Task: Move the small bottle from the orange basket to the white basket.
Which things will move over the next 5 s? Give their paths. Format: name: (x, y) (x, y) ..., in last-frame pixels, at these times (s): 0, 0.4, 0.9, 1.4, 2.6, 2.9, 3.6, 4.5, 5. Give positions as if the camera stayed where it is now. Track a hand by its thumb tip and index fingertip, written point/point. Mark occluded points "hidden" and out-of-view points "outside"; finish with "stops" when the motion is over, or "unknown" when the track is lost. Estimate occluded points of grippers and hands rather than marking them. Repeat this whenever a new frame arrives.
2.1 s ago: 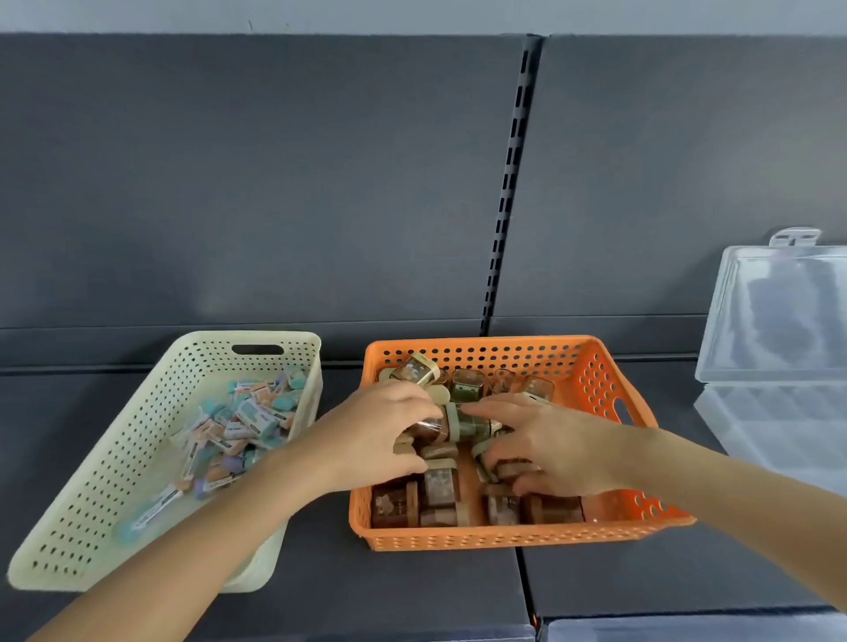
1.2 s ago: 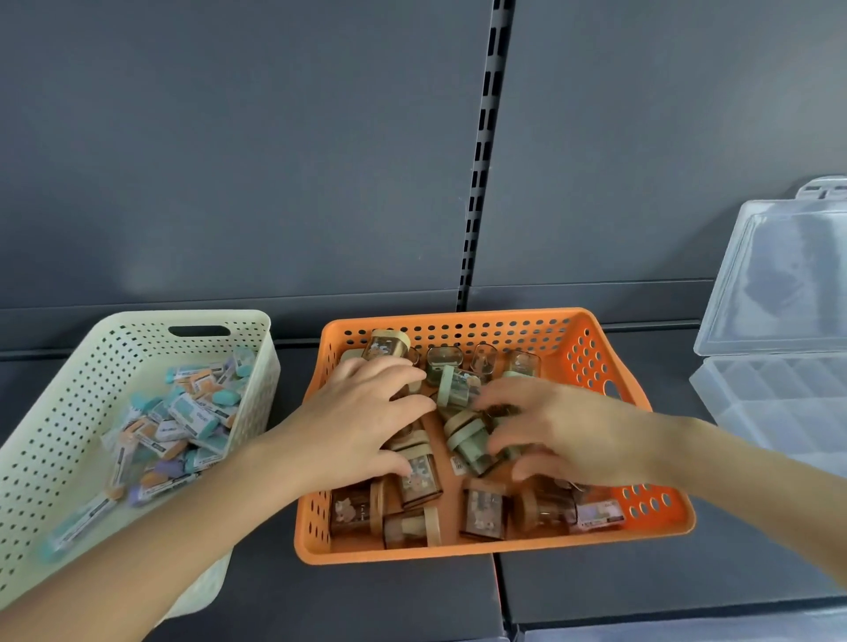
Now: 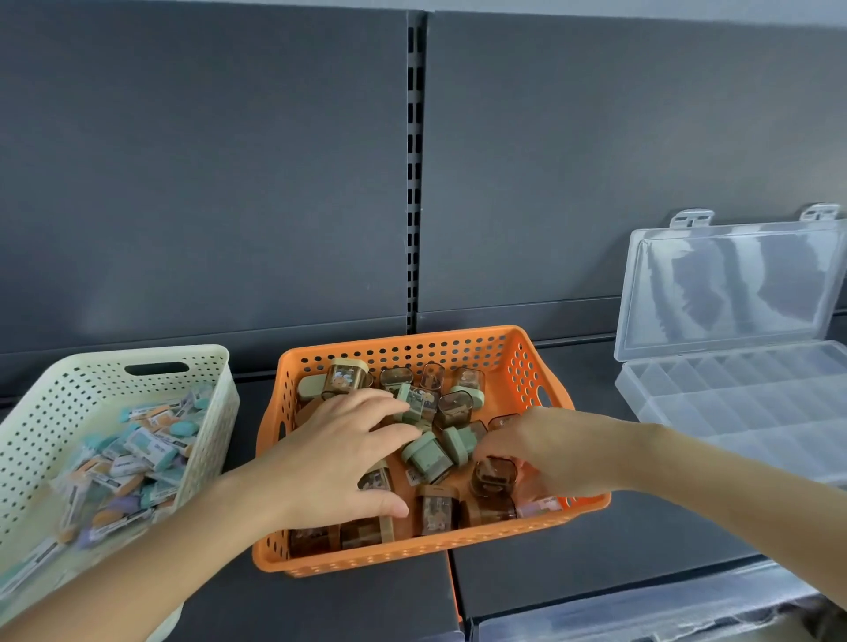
small bottle with purple cap: (536, 506) (536, 506) (536, 506) (506, 478) (445, 393) (465, 400) (397, 410) (187, 428) hidden
left hand: (418, 500)/(436, 413) (412, 502)/(430, 418) (416, 473)/(427, 397) (407, 475)/(408, 418) (352, 457)/(386, 398) (390, 462)/(420, 401) (321, 498)/(346, 437) (162, 527)/(143, 386) (123, 546)/(125, 416)
right hand: (513, 492)/(480, 466) (483, 447)/(467, 435) (506, 476)/(491, 467) (512, 476)/(500, 469) (445, 383)/(431, 385) (459, 386)/(440, 389) (397, 405)/(396, 412) (221, 402)/(204, 405) (197, 412)/(186, 382)

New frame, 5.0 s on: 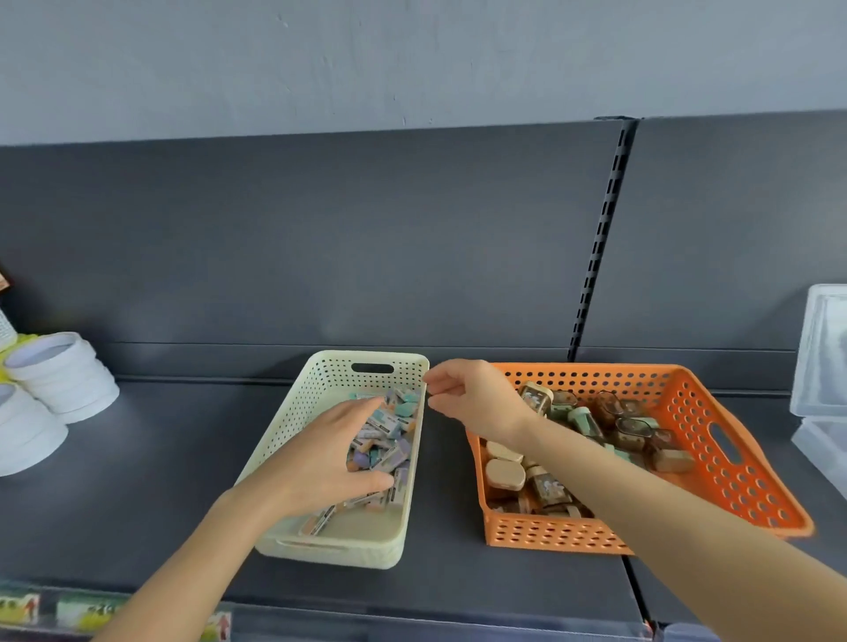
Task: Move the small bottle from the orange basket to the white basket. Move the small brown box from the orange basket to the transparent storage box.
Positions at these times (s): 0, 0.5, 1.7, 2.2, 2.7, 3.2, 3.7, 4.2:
small brown box with cream lid: (535, 398) (535, 398) (636, 406) (769, 442) outside outside outside outside
small brown box with brown lid: hidden hidden (797, 420) outside outside outside outside outside
left hand: (396, 475)/(391, 388) (514, 439)/(522, 379) (664, 425)/(657, 386) (811, 476)/(821, 421) outside outside outside outside
right hand: (433, 394)/(422, 372) (573, 426)/(569, 406) (747, 406)/(726, 415) outside outside outside outside outside

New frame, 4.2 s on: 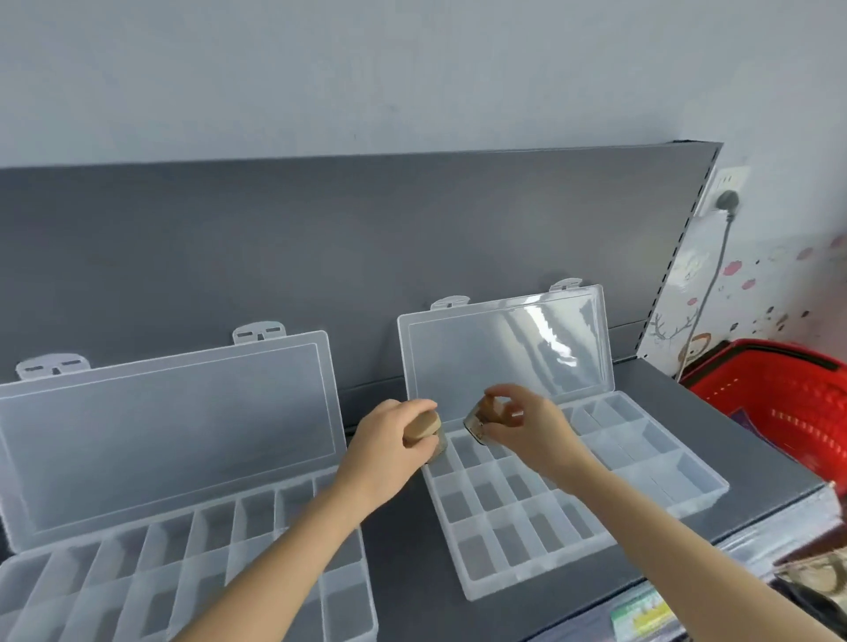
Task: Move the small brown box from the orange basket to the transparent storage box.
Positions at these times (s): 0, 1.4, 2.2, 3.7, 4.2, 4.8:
small brown box with cream lid: (425, 432) (439, 455) stops
small brown box with brown lid: (486, 418) (472, 432) (468, 446) stops
left hand: (432, 432)/(436, 399) (443, 453)/(441, 429) (433, 472)/(423, 430) outside outside outside
right hand: (486, 426)/(483, 391) (473, 440)/(465, 411) (465, 466)/(464, 432) (98, 583)/(101, 544) outside outside

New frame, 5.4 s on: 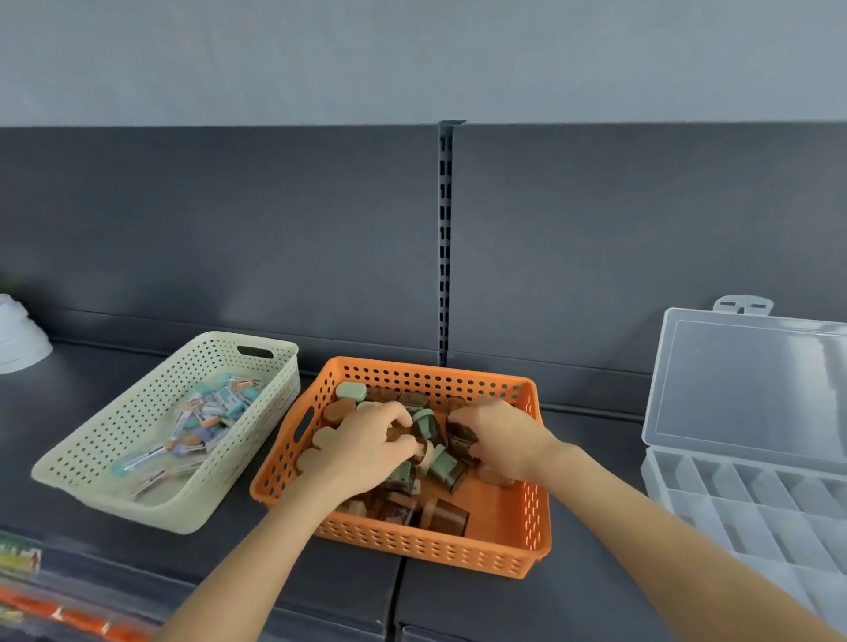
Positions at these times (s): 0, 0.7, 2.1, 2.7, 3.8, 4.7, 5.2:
small brown box with tan lid: hidden (400, 405) (758, 473) outside outside outside outside
small brown box with tan lid: (462, 433) (462, 420) outside outside outside outside outside
left hand: (413, 433)/(415, 420) (381, 392)/(398, 379) (770, 489)/(761, 459) outside outside outside outside
right hand: (477, 454)/(458, 428) (470, 417)/(462, 395) outside outside outside outside outside

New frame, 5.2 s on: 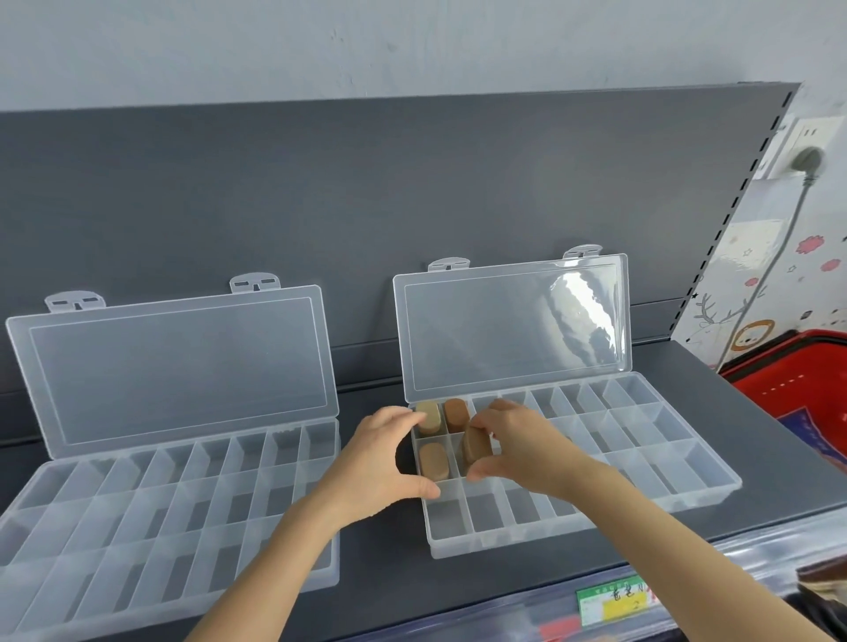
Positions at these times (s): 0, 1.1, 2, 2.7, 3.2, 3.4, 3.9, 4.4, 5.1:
left hand: (443, 483)/(428, 404) (402, 484)/(383, 405) outside outside outside outside outside outside outside
right hand: (461, 470)/(471, 436) (440, 453)/(432, 417) outside outside outside outside outside outside outside

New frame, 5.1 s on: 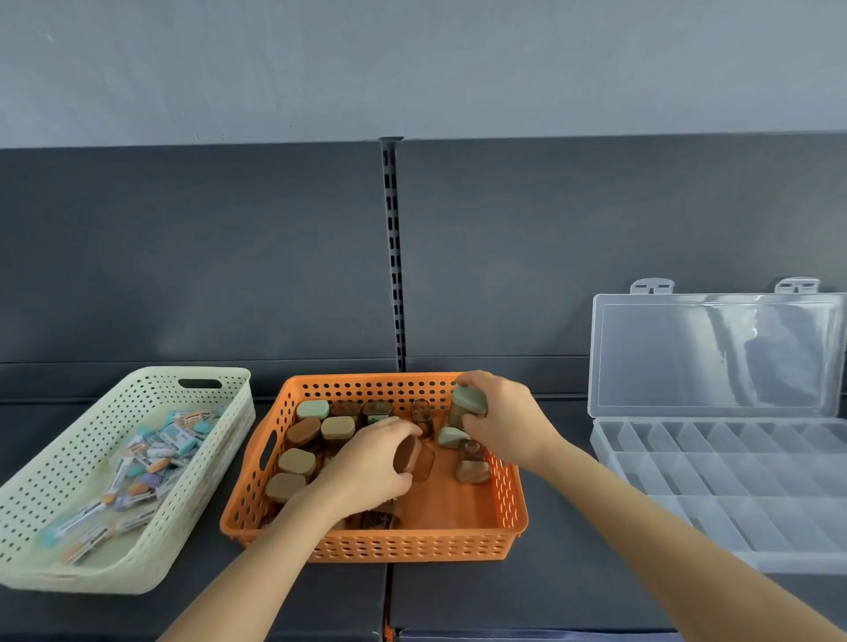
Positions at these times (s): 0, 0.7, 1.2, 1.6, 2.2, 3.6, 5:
small brown box with reddish-brown lid: (413, 455) (514, 405) (721, 425) outside outside outside outside
small box with green lid: (467, 402) (599, 403) (795, 421) outside outside outside hidden
left hand: (414, 466)/(427, 418) (523, 420)/(528, 382) (734, 447)/(731, 409) outside outside outside outside
right hand: (470, 411)/(457, 374) (595, 407)/(599, 369) (804, 431)/(799, 382) outside outside outside outside

